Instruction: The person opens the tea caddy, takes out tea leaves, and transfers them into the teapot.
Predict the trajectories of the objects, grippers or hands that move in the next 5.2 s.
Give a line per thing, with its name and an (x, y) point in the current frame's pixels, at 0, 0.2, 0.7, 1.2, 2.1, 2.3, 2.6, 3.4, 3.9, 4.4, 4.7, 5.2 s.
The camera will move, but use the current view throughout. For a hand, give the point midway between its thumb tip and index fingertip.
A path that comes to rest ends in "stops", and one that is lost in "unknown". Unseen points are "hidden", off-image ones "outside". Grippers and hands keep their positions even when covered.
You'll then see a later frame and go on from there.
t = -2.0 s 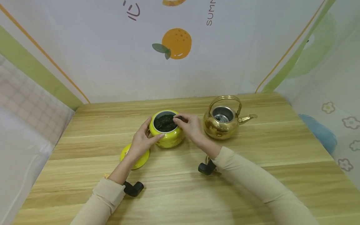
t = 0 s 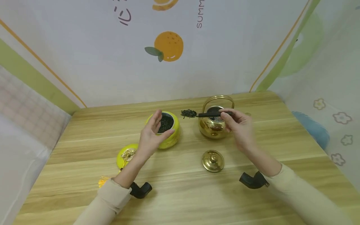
dark long-handled tea scoop: (206, 115) (222, 114) (238, 114) (237, 114) (232, 114) (233, 114) (240, 115) (266, 121) (260, 125) (258, 129) (256, 131) (255, 132)
scoopful of dark tea leaves: (188, 114) (202, 113) (219, 111) (219, 113) hidden hidden hidden hidden hidden hidden hidden hidden
left hand: (164, 120) (178, 121) (199, 121) (205, 117) stops
right hand: (219, 113) (233, 113) (248, 114) (245, 115) (238, 117) (240, 117) (250, 117) (276, 127) (268, 130) (265, 138) (262, 141) (261, 142)

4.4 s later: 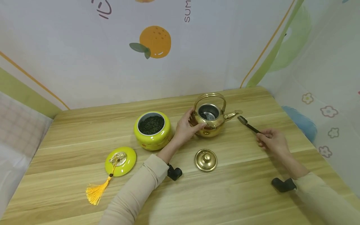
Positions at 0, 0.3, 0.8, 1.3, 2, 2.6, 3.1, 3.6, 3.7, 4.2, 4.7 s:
gold teapot lid: (206, 160) (206, 160) (206, 160) (206, 160) (206, 160) (206, 160) (206, 160) (210, 155) (212, 151) (215, 122) (209, 114)
right hand: (257, 134) (254, 138) (253, 139) (252, 139) (225, 141) (204, 158) (204, 160) (210, 152) (212, 149) (216, 120) (210, 108)

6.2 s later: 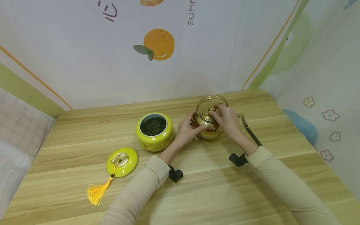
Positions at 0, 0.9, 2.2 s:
left hand: (198, 117) (198, 117) (182, 136)
right hand: (208, 110) (208, 111) (195, 119)

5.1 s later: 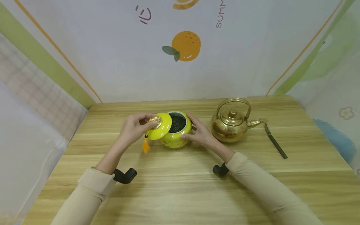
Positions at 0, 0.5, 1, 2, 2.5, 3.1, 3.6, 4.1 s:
yellow tea caddy lid with tassel: (159, 126) (174, 120) stops
left hand: (154, 121) (171, 115) (173, 116) stops

